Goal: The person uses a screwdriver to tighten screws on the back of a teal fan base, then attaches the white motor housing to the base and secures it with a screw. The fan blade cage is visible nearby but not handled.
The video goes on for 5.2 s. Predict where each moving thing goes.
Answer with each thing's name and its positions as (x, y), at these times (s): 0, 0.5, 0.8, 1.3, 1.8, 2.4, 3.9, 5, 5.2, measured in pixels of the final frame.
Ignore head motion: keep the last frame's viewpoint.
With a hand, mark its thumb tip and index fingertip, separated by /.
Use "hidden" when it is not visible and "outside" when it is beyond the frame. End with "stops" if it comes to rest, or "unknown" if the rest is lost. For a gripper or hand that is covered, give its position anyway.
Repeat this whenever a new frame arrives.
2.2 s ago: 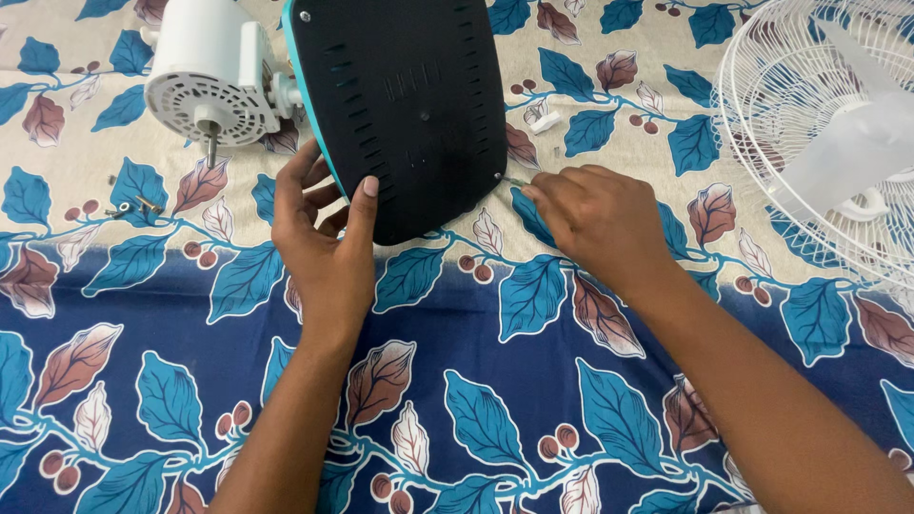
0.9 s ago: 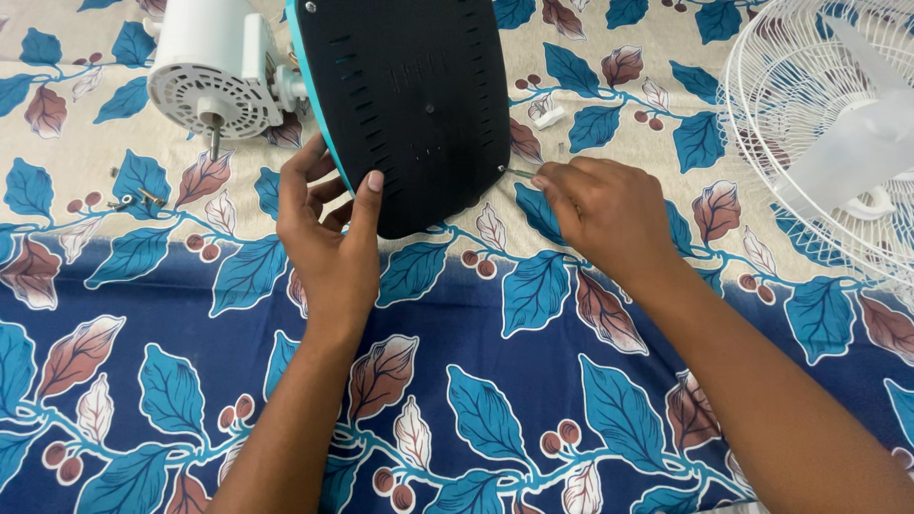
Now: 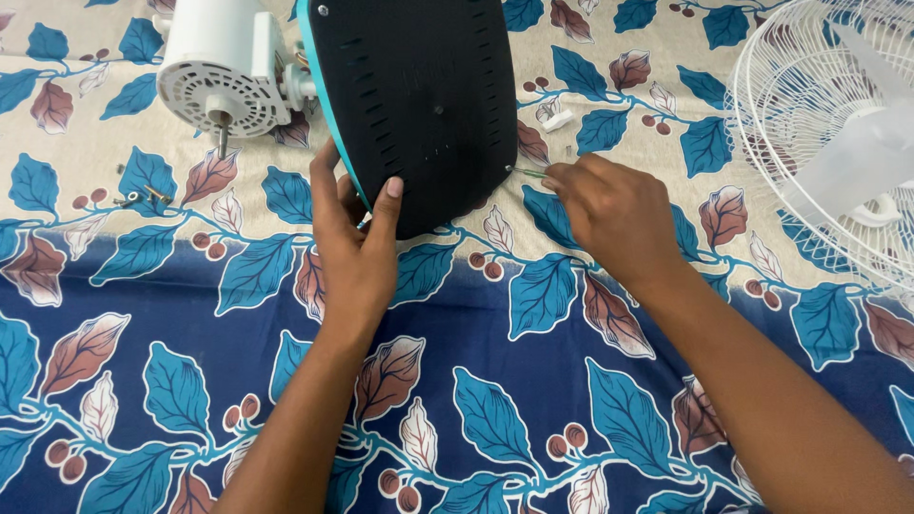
green-handled screwdriver: (543, 176) (554, 186) (541, 177) (534, 182) (555, 190) (534, 183) (564, 189) (543, 174) (544, 174)
left hand: (394, 183)/(337, 135) (395, 182)/(338, 136) (396, 183)/(340, 139) (397, 182)/(339, 137) (394, 184)/(341, 140) (398, 182)/(347, 137) (397, 183)/(338, 140) (406, 180)/(393, 158) (408, 175)/(393, 157)
right hand: (558, 188)/(551, 177) (547, 197)/(552, 183) (548, 194)/(547, 181) (537, 192)/(544, 189) (545, 197)/(558, 196) (540, 191)/(543, 191) (553, 199)/(555, 184) (566, 191)/(548, 177) (566, 190)/(549, 174)

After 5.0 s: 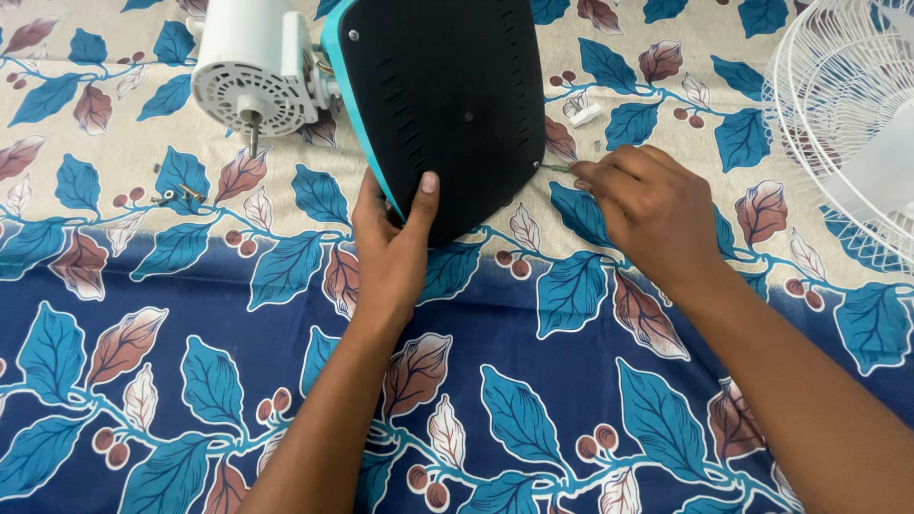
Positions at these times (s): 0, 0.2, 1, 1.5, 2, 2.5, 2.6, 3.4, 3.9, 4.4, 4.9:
green-handled screwdriver: (571, 170) (572, 170) (586, 183) (569, 178) (596, 185) (597, 185) (597, 185) (576, 180) (571, 176) (587, 190) (569, 178)
right hand: (595, 187)/(576, 173) (595, 186)/(578, 169) (580, 194)/(582, 179) (577, 180)/(576, 181) (583, 193)/(585, 176) (584, 194)/(585, 180) (584, 194)/(585, 181) (581, 196)/(576, 180) (594, 195)/(572, 176) (572, 192)/(577, 177) (579, 197)/(575, 181)

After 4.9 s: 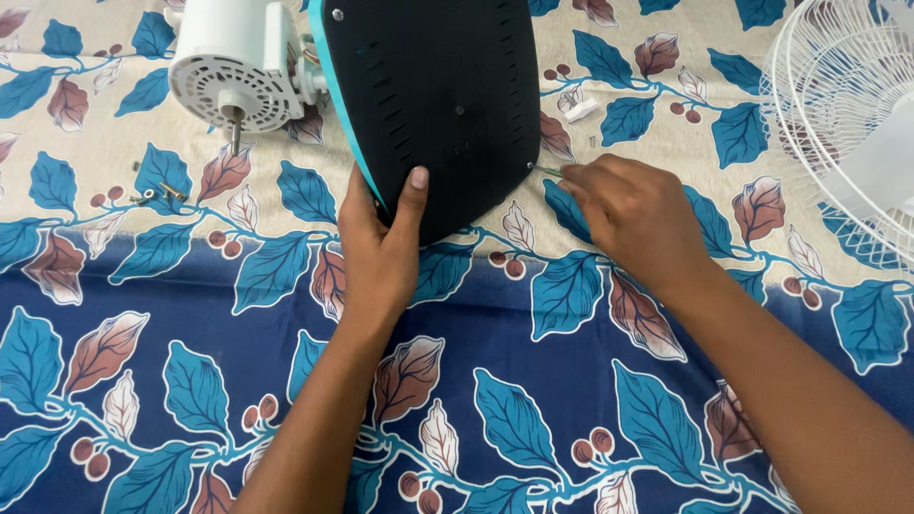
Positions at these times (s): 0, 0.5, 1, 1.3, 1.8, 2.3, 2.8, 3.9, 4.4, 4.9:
green-handled screwdriver: (561, 174) (574, 185) (555, 176) (576, 188) (561, 174) (556, 175) (569, 173) (559, 175) (569, 178) (646, 133)
right hand: (572, 194)/(567, 177) (566, 203)/(576, 180) (558, 192)/(565, 184) (559, 201)/(570, 174) (569, 191)/(570, 176) (561, 182)/(565, 181) (569, 189)/(572, 174) (564, 182)/(566, 183) (572, 171)/(579, 197) (632, 139)/(630, 122)

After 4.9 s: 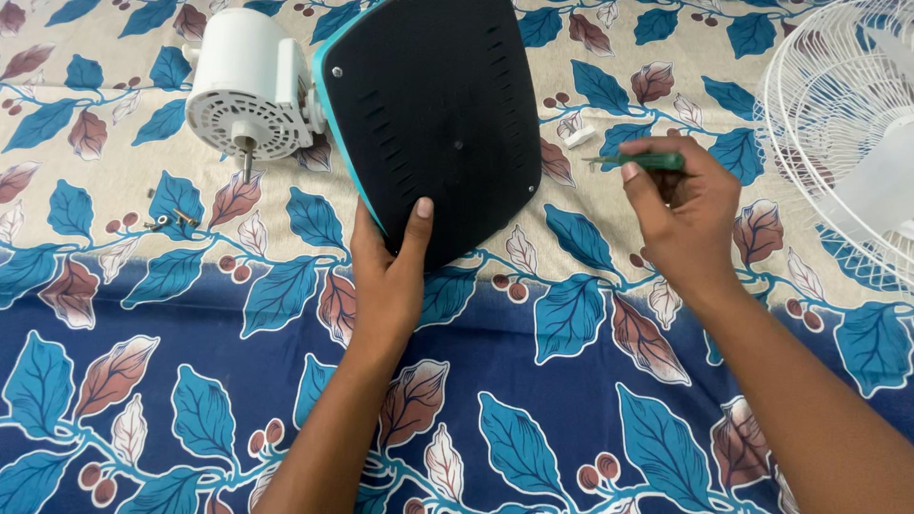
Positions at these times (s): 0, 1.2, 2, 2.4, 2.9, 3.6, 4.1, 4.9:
teal and black fan base with white motor: (433, 134) (416, 113) (436, 113) (440, 119) (429, 121) (439, 113) (440, 120) (456, 123)
green-handled screwdriver: (640, 161) (595, 196) (566, 195) (580, 199) (600, 195) hidden hidden (646, 184)
small silver screw: (530, 188) (534, 160) (536, 156) (533, 153) (548, 161) stops
small silver screw: (591, 168) (591, 168) (591, 168) (591, 168) (591, 168) hidden hidden (499, 255)
left hand: (426, 202)/(404, 172) (435, 197)/(403, 179) (456, 208)/(429, 193) (461, 213)/(436, 200) (455, 212)/(429, 195) (389, 202)/(413, 188) (387, 199)/(415, 184) (420, 206)/(447, 190)
right hand: (627, 168)/(625, 152) (581, 201)/(579, 184) (561, 207)/(558, 192) (561, 195)/(557, 192) (576, 196)/(570, 192) (588, 192)/(573, 151) (605, 189)/(583, 177) (511, 266)/(499, 251)

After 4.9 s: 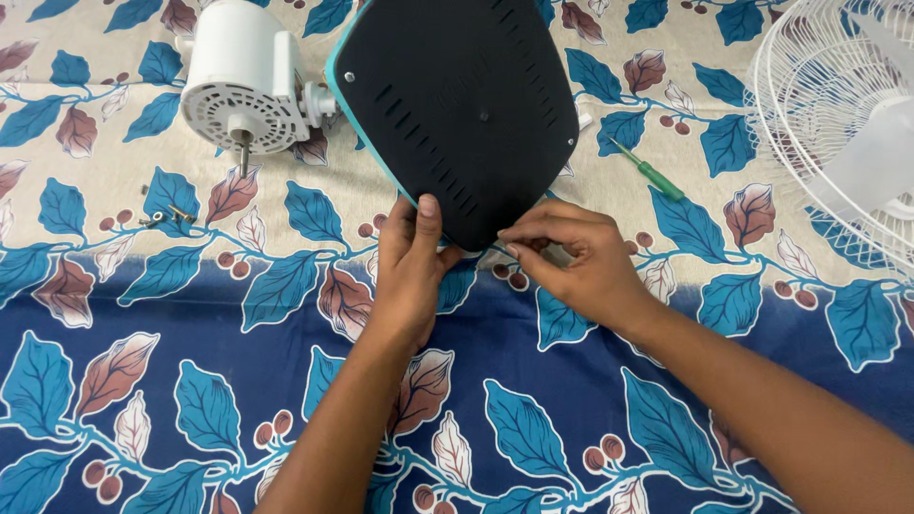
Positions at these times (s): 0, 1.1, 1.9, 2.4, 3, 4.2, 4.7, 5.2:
teal and black fan base with white motor: (457, 111) (468, 122) (468, 122) (475, 123) stops
left hand: (424, 195)/(448, 179) (438, 203)/(458, 187) (439, 203)/(457, 185) (450, 208)/(464, 188) (455, 211)/(469, 194) (485, 236)/(461, 186) stops

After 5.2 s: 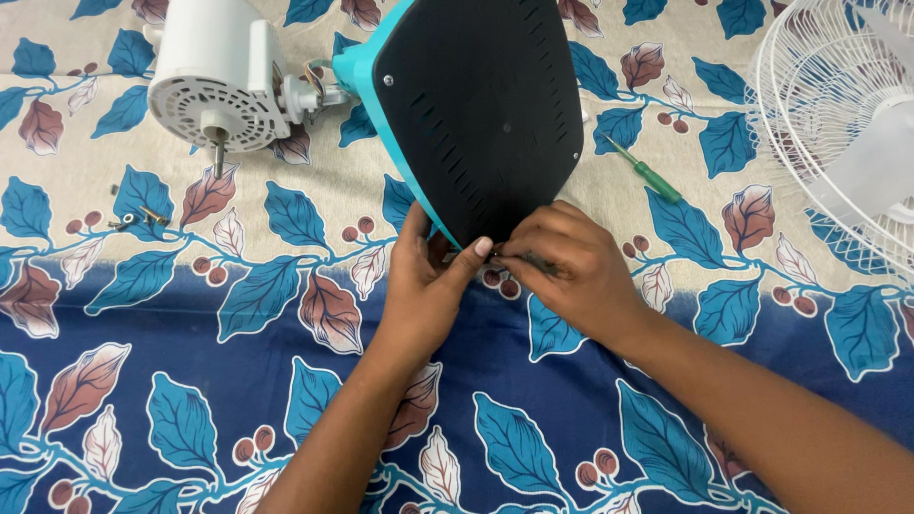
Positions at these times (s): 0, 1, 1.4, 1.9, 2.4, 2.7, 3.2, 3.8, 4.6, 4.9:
teal and black fan base with white motor: (478, 120) (459, 110) (453, 108) (458, 106) (458, 108) (458, 109) (456, 110) stops
green-handled screwdriver: (646, 171) (630, 144) (562, 244) (560, 251) (556, 253) (526, 249) (515, 251) (521, 260) (507, 262) (519, 265)
small silver screw: (494, 254) (481, 240) stops
left hand: (489, 244)/(463, 191) (474, 226)/(441, 178) (467, 225)/(441, 177) stops
right hand: (502, 266)/(506, 253) (630, 153)/(638, 150) (546, 258)/(548, 238) (535, 261)/(538, 240) (529, 264)/(534, 244) (529, 260)/(534, 245) (523, 271)/(520, 250) (521, 272)/(523, 250) (512, 279)/(518, 263) (506, 277)/(523, 253)

